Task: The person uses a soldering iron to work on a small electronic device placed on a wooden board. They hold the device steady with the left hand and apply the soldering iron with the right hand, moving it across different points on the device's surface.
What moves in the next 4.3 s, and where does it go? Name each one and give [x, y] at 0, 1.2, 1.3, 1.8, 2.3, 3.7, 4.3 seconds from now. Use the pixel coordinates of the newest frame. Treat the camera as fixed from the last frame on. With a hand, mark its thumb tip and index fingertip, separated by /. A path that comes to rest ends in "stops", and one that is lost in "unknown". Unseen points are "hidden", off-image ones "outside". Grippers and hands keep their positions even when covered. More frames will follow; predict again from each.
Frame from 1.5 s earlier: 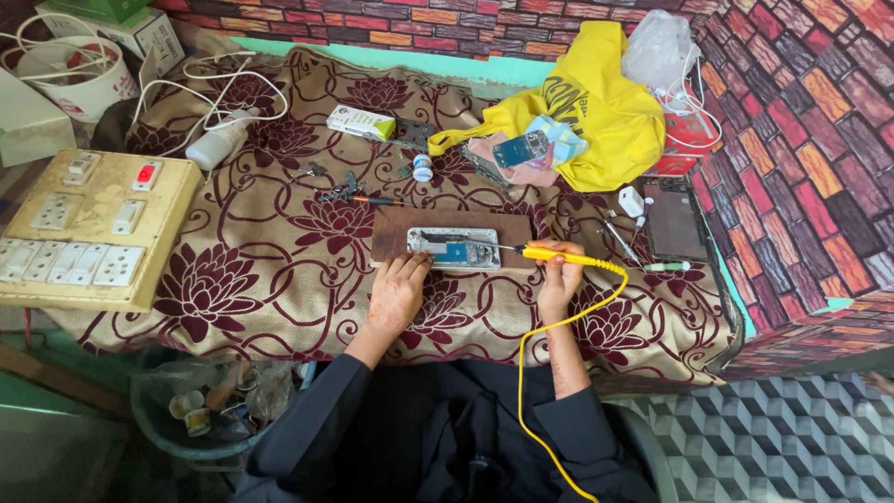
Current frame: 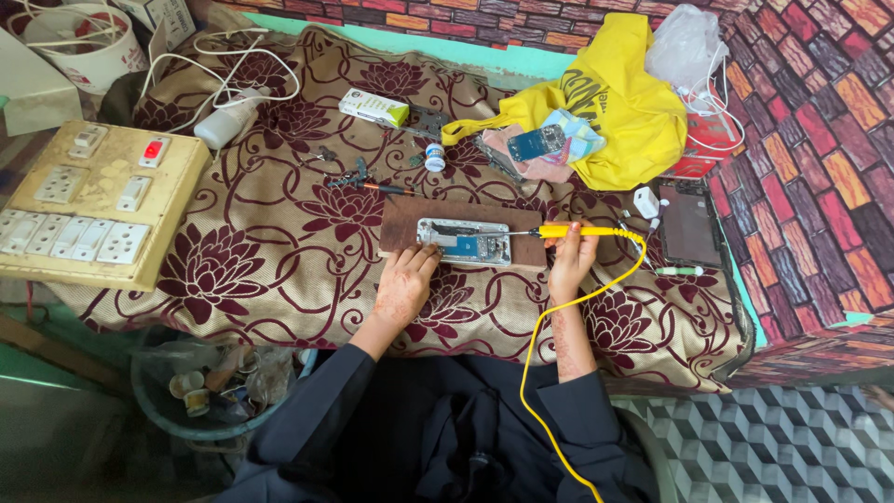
yellow soldering iron: [562, 231] [559, 240] [560, 241] [557, 238] [556, 236] [583, 237] [588, 239]
right hand: [578, 226]/[572, 222] [576, 234]/[570, 229] [576, 234]/[570, 229] [573, 232]/[567, 228] [572, 230]/[566, 227] [605, 235]/[592, 234] [611, 239]/[595, 239]

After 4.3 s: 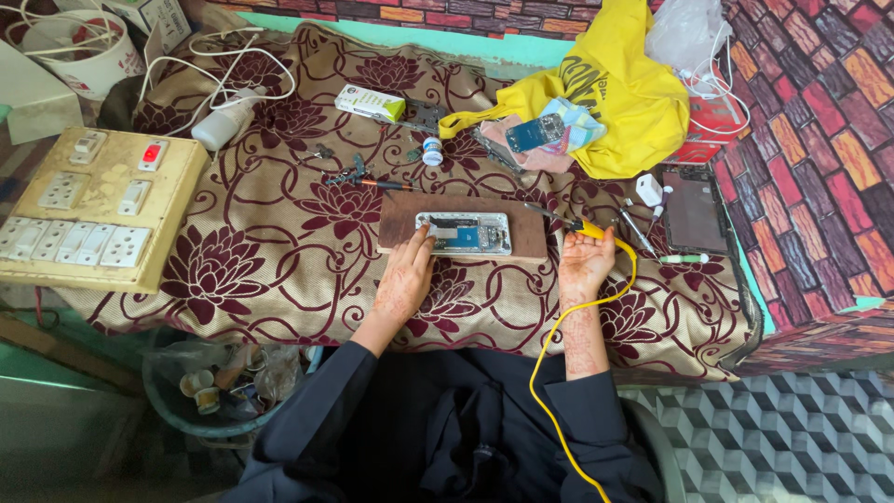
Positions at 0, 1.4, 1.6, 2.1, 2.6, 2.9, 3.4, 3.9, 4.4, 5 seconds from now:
yellow soldering iron: [591, 229] [593, 231] [593, 231] [593, 232] [571, 239] stops
left hand: [431, 260]/[430, 238] [435, 257]/[412, 231] [432, 255]/[411, 231] [445, 256]/[410, 229] [446, 257]/[409, 228] [446, 256]/[410, 229] [426, 247]/[406, 237] [363, 208]/[357, 188] [350, 204]/[349, 186] [362, 201]/[355, 192]
right hand: [613, 229]/[597, 229] [615, 231]/[600, 231] [615, 231]/[600, 230] [614, 232]/[600, 231] [593, 233]/[582, 229] [588, 232]/[578, 228] stops

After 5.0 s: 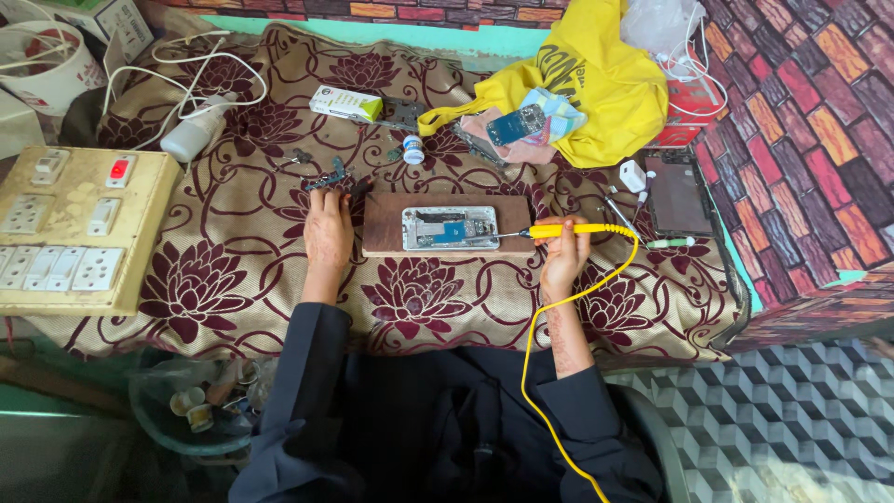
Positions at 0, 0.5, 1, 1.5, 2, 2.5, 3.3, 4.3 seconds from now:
small black and orange screwdriver: [351, 194] [324, 222] [372, 229] stops
left hand: [344, 203]/[337, 195] [326, 214]/[319, 213] [366, 232]/[367, 221] [369, 235]/[372, 226] stops

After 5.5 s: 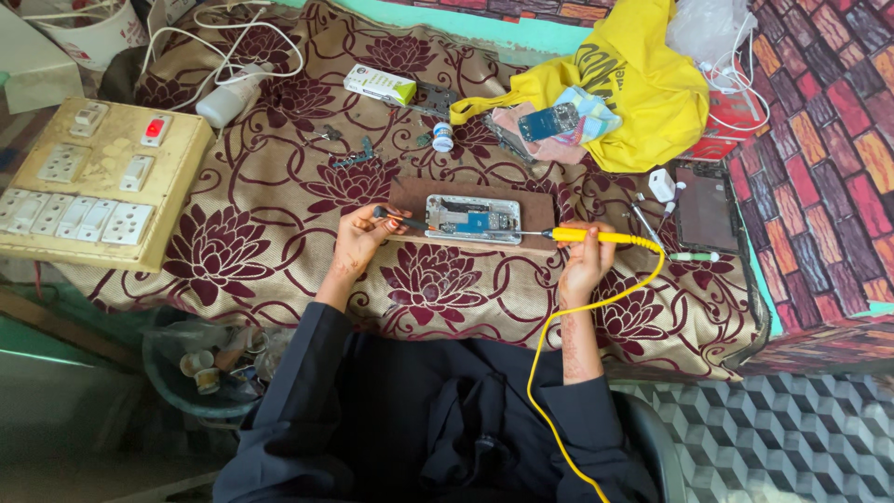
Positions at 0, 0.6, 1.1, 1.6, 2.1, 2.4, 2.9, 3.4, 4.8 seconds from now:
yellow soldering iron: [576, 235] [564, 258] [549, 266] [563, 271] [565, 266] [566, 260] [558, 251] [557, 243] [554, 259]
right hand: [596, 229]/[587, 225] [574, 255]/[575, 251] [548, 268]/[558, 259] [568, 269]/[576, 263] [570, 265]/[576, 259] [569, 258]/[576, 252] [559, 247]/[565, 243] [558, 238]/[561, 235] [554, 258]/[559, 250]

